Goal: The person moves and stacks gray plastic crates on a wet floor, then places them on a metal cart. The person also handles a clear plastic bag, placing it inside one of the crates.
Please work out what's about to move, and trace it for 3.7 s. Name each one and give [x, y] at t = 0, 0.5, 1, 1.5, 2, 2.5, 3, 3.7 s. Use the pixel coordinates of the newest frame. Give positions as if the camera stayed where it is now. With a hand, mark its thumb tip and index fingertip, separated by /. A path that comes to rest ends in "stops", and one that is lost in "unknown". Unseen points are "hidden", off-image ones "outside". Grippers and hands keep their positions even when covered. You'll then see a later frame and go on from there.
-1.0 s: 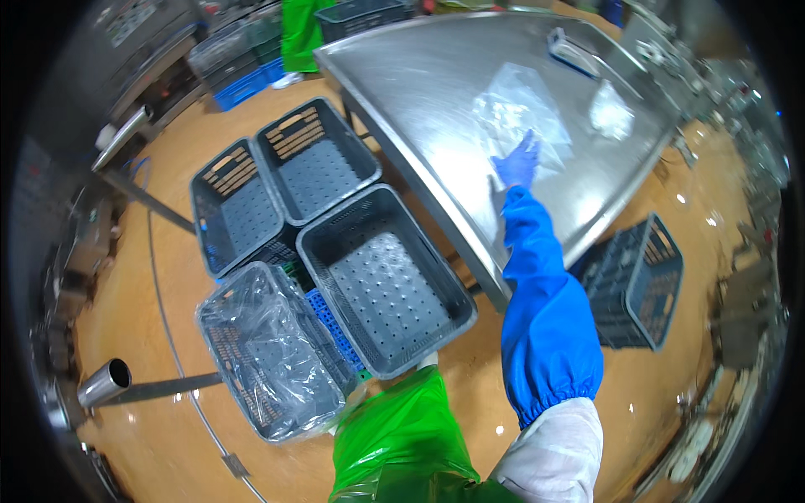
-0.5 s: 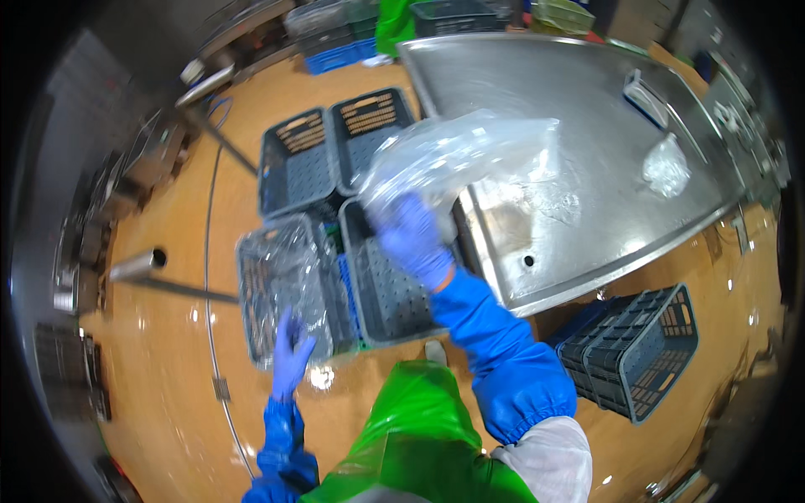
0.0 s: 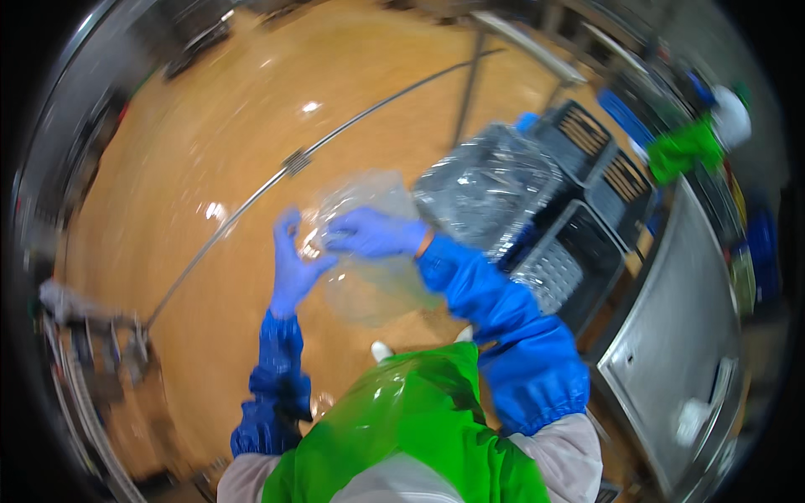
clear plastic bag: [374, 251] [256, 213] [285, 122] [301, 57] [350, 19] [408, 2] outside [525, 10]
left hand: [339, 261]/[302, 214] [223, 187]/[222, 197] [275, 134]/[268, 115] [282, 25]/[289, 35] [348, 2]/[348, 0] outside outside [541, 11]/[543, 18]
right hand: [328, 244]/[331, 240] [293, 174]/[301, 174] [284, 69]/[299, 82] [324, 7]/[335, 2] outside outside outside [541, 14]/[542, 19]

